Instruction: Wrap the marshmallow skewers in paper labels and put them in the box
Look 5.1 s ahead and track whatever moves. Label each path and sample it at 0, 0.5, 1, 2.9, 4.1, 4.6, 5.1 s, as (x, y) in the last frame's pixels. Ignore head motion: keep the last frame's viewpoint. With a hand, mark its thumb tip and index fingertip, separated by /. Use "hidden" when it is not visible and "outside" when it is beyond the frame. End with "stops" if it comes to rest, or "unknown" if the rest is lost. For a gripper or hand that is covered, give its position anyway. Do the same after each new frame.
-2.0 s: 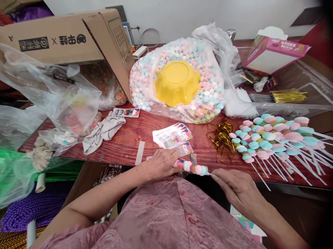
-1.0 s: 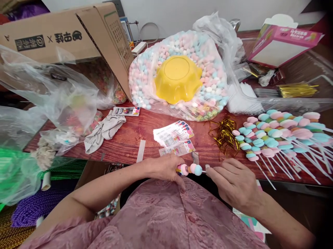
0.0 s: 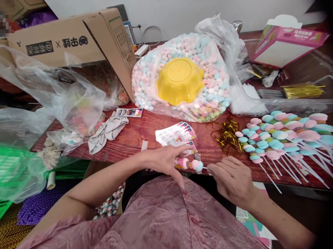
marshmallow skewer with blue end: (186, 164) (182, 168) (179, 167) (183, 164) (179, 160) (176, 162) (176, 163)
left hand: (184, 186)/(195, 156) (182, 196)/(177, 178) (187, 188)/(177, 175) (184, 187)/(185, 166) (171, 162)/(174, 157) (184, 179)/(183, 166) unknown
right hand: (213, 171)/(206, 173) (210, 167)/(205, 171) (199, 166)/(197, 173) (200, 162)/(197, 169) (190, 159)/(192, 166) (204, 161)/(196, 163) (188, 163)/(185, 166)

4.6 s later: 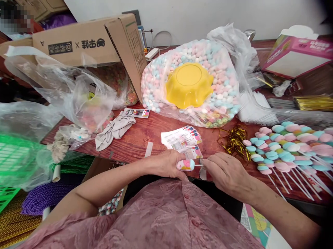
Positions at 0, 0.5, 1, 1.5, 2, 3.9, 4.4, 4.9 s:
marshmallow skewer with blue end: (182, 165) (182, 166) (184, 167) (188, 167) (177, 175) (178, 161) (184, 152) (185, 153)
clear printed label wrapper: (182, 165) (182, 166) (184, 168) (186, 168) (178, 172) (183, 157) (184, 152) (185, 152)
gold twist tie: hidden hidden hidden hidden hidden (205, 163) (188, 155) (192, 150)
right hand: (212, 167)/(203, 168) (194, 168)/(191, 171) (198, 171)/(192, 175) (204, 163)/(197, 167) (187, 160)/(189, 167) (205, 160)/(202, 162) (190, 158)/(183, 149) (190, 158)/(193, 155)

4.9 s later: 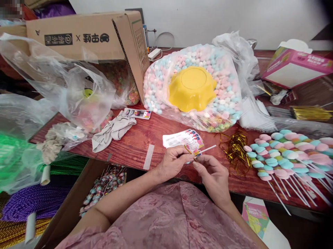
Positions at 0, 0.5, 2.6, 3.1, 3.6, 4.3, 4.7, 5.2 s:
marshmallow skewer with blue end: (189, 158) (180, 185) hidden hidden hidden hidden hidden hidden
clear printed label wrapper: (189, 158) (181, 185) hidden hidden hidden hidden hidden hidden
gold twist tie: (197, 156) (197, 176) hidden hidden hidden hidden hidden hidden
marshmallow skewer with pink end: hidden hidden hidden hidden (253, 167) (229, 178) (223, 176) (225, 178)
clear printed label wrapper: (193, 159) (193, 159) (193, 159) (193, 154) (186, 158) (192, 163) (190, 164) (193, 168)
left hand: (195, 156)/(194, 160) (198, 189)/(195, 188) unknown
right hand: (195, 163)/(197, 160) (210, 191)/(203, 193) (307, 156)/(305, 153) (329, 167)/(329, 174) (270, 190)/(269, 184) (252, 199)/(250, 193) (249, 194)/(245, 190) (247, 198)/(247, 193)

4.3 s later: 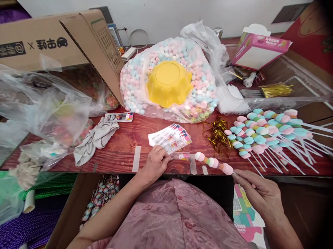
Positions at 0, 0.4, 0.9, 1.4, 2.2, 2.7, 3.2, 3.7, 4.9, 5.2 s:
marshmallow skewer with pink end: (213, 163) (207, 163) (210, 164) (206, 165) (203, 171) (200, 172) (193, 172) (181, 167) (176, 159) (179, 160)
clear printed label wrapper: (176, 156) (175, 158) (177, 162) (175, 159) (177, 162) (176, 167) (177, 167) (173, 166) (169, 158) (170, 161)
left hand: (170, 157)/(167, 161) (170, 157)/(164, 161) (171, 160)/(172, 164) (172, 159)/(170, 160) (173, 162)/(174, 163) (172, 164)/(175, 166) (176, 165)/(179, 164) (183, 182)/(174, 166) (164, 159)/(168, 155) (171, 165)/(171, 160)
right hand: (234, 178)/(232, 173) (230, 175)/(227, 171) (230, 178)/(229, 174) (227, 179)/(224, 176) (228, 186)/(221, 181) (228, 182)/(221, 175) (219, 185)/(211, 181) (211, 177)/(199, 174) (202, 170)/(192, 162) (207, 166)/(198, 163)

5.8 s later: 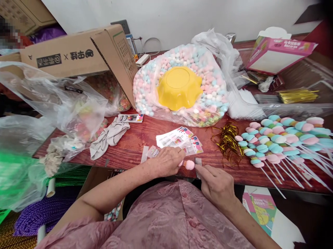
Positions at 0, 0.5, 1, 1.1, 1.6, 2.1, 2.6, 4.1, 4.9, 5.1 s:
marshmallow skewer with pink end: (183, 163) (180, 158) (185, 149) (188, 144) (185, 142) (182, 142) (177, 144) (174, 142) (177, 143) (177, 139)
clear printed label wrapper: (169, 158) (170, 156) (168, 138) (170, 125) (169, 128) (169, 130) (167, 129) (164, 130) (168, 130) (173, 130)
left hand: (179, 163)/(182, 161) (168, 158)/(170, 153) (178, 159)/(182, 136) (182, 157)/(172, 122) (162, 111)/(173, 121) (165, 113)/(168, 125) (170, 119)/(173, 129) (166, 116)/(165, 130) (167, 119)/(171, 133) (177, 125)/(181, 137)
right hand: (205, 172)/(195, 168) (206, 170)/(194, 163) (199, 163)/(197, 161) (202, 161)/(200, 159) (203, 164)/(199, 156) (203, 164)/(195, 154) (189, 160)/(186, 163) (188, 159)/(183, 157) (189, 157)/(188, 162) (187, 157)/(184, 159)

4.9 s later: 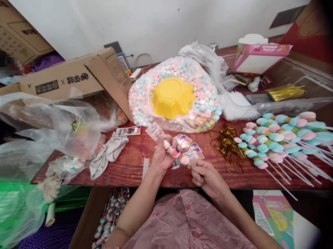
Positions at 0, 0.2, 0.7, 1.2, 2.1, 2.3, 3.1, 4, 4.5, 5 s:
marshmallow skewer with pink end: (175, 153) (175, 150) (174, 150) (172, 150) (175, 142) (171, 149) (177, 143) (195, 172) (192, 171) (188, 171)
clear printed label wrapper: (164, 142) (169, 141) (167, 140) (166, 147) (173, 139) (166, 146) (176, 142) (193, 171) (190, 170) (187, 170)
left hand: (162, 131)/(169, 144) (173, 137)/(179, 147) (177, 140)/(178, 146) (171, 137)/(178, 150) (161, 133)/(173, 135) (158, 132)/(164, 138) (189, 150)/(193, 159) (190, 180)/(187, 180) (196, 179)/(185, 187) (191, 180)/(185, 179)
right hand: (190, 167)/(190, 172) (187, 167)/(185, 169) (188, 171)/(191, 182) (204, 169)/(199, 165) (193, 168)/(191, 176) (195, 170)/(190, 170) (186, 167)/(189, 178) (196, 174)/(198, 178) (200, 179)/(195, 179) (198, 175)/(189, 169)

